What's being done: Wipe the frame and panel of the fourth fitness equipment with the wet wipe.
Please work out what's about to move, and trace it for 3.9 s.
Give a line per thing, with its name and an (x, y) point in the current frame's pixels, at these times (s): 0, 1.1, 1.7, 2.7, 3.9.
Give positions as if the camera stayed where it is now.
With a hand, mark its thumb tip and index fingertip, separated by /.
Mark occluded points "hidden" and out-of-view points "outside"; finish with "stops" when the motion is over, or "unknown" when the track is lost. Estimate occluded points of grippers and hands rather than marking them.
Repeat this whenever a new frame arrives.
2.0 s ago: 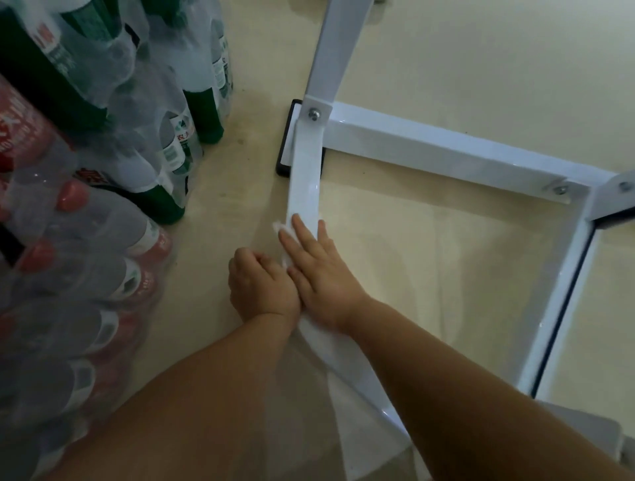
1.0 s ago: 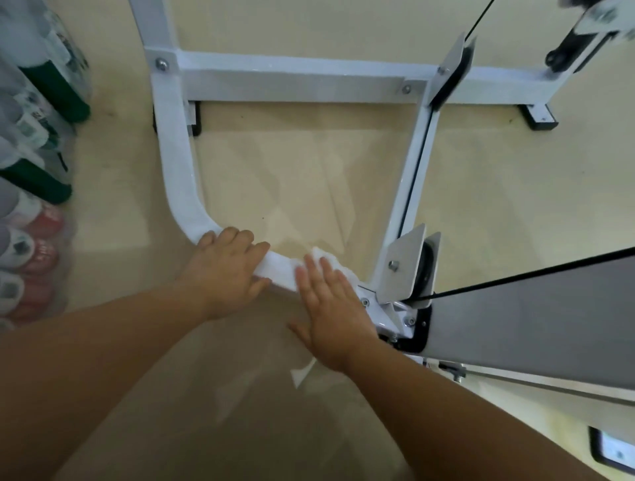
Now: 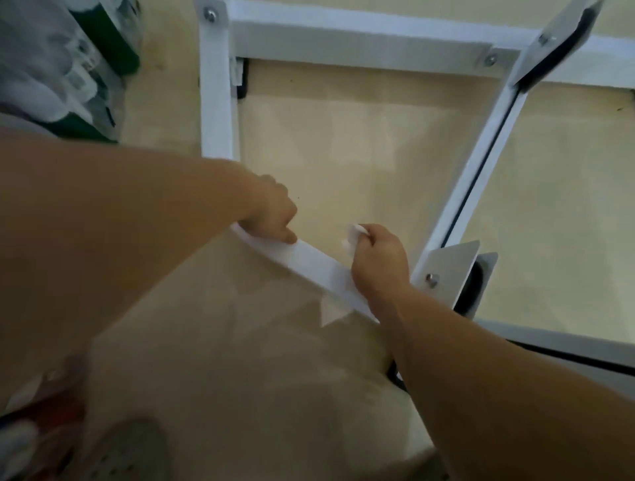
white wet wipe: (356, 234) (483, 163) (501, 120) (508, 99) (491, 127)
left hand: (299, 231)/(282, 216) (365, 207)/(400, 151) stops
right hand: (365, 232)/(353, 227) (420, 184)/(474, 168) (445, 148)/(471, 129) (463, 130)/(485, 111) (503, 173)/(469, 132)

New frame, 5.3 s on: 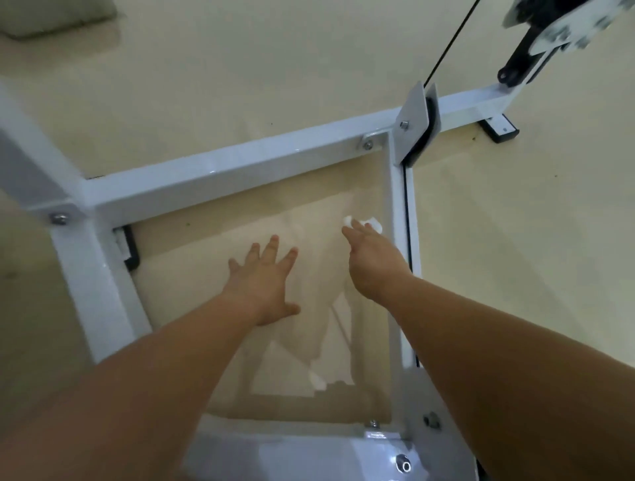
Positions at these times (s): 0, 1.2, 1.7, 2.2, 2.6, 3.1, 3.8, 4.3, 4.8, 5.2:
white wet wipe: (365, 224) (191, 241) (190, 249) (142, 208) (120, 210) (134, 211) (178, 202) (188, 195) (255, 175) (257, 175)
left hand: (302, 305)/(294, 243) (127, 261)/(129, 258) (127, 266)/(129, 260) (125, 264)/(129, 259) (122, 264)/(124, 256) (123, 265)/(123, 258) (124, 269)/(124, 256) (129, 270)/(130, 243) (189, 221)/(196, 163) (206, 211)/(217, 153)
right hand: (363, 248)/(344, 222) (198, 255)/(188, 240) (199, 250)/(199, 244) (139, 212)/(153, 204) (108, 219)/(124, 212) (130, 215)/(145, 204) (175, 205)/(183, 193) (190, 202)/(197, 185) (253, 184)/(257, 169) (252, 182)/(245, 174)

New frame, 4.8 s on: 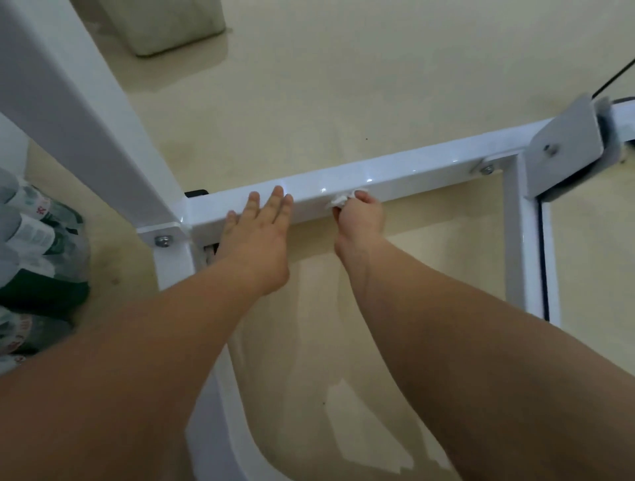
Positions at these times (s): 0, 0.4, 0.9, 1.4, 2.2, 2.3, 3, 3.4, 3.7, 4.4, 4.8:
white wet wipe: (343, 199) (345, 199) (355, 197) (423, 182) (482, 165) (488, 159) (400, 187) (357, 251) (368, 302) outside outside
left hand: (272, 249)/(285, 186) (290, 238)/(308, 175) (297, 218)/(313, 177) (344, 222)/(369, 167) (356, 230)/(372, 166) (354, 228)/(371, 166) (348, 224)/(370, 167) (344, 228)/(370, 191) (359, 290)/(363, 266) outside outside
right hand: (340, 209)/(347, 193) (339, 207)/(332, 197) (364, 205)/(360, 192) (429, 189)/(428, 191) (476, 178)/(477, 172) (470, 173)/(474, 169) (403, 189)/(407, 178) (358, 251)/(363, 246) (369, 300)/(376, 300) outside outside

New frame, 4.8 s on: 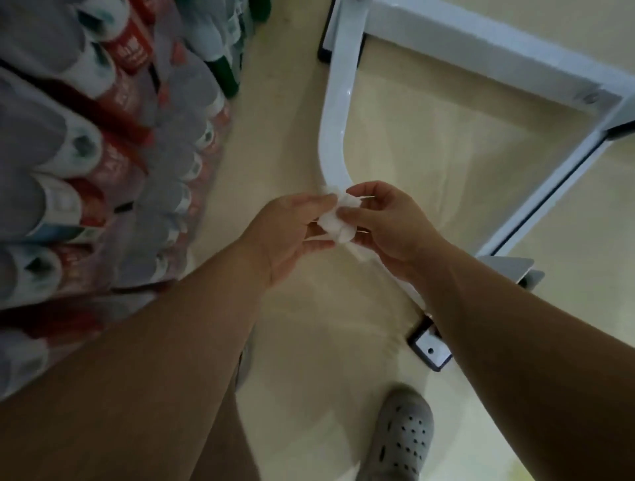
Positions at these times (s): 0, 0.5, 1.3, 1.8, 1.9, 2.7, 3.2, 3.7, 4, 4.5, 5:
white wet wipe: (338, 216) (282, 434) hidden hidden hidden hidden hidden hidden hidden hidden hidden
left hand: (332, 202)/(343, 205) (271, 447)/(266, 415) unknown
right hand: (339, 213)/(346, 199) (298, 419)/(296, 415) unknown

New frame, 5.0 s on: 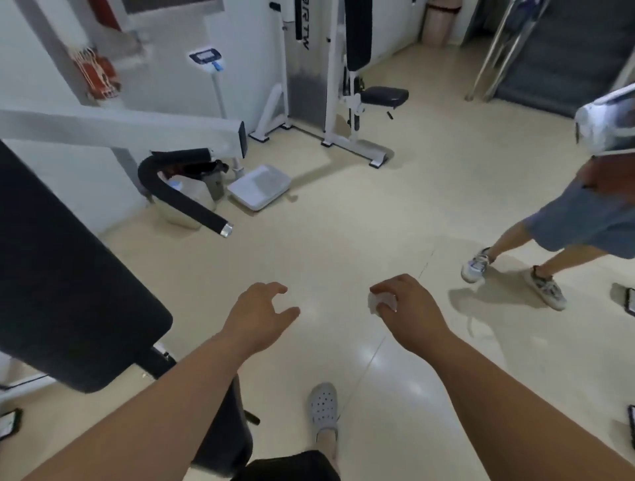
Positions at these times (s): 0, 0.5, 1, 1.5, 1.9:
white wet wipe: (381, 301) (358, 157) (314, 105) (246, 80) (211, 85)
left hand: (297, 307)/(286, 287) (322, 166)/(310, 162) (284, 113)/(270, 115) (213, 88)/(203, 92) (178, 82)/(168, 85)
right hand: (385, 301)/(371, 299) (364, 156)/(355, 159) (316, 104)/(307, 103) (245, 80)/(241, 79) (213, 84)/(211, 85)

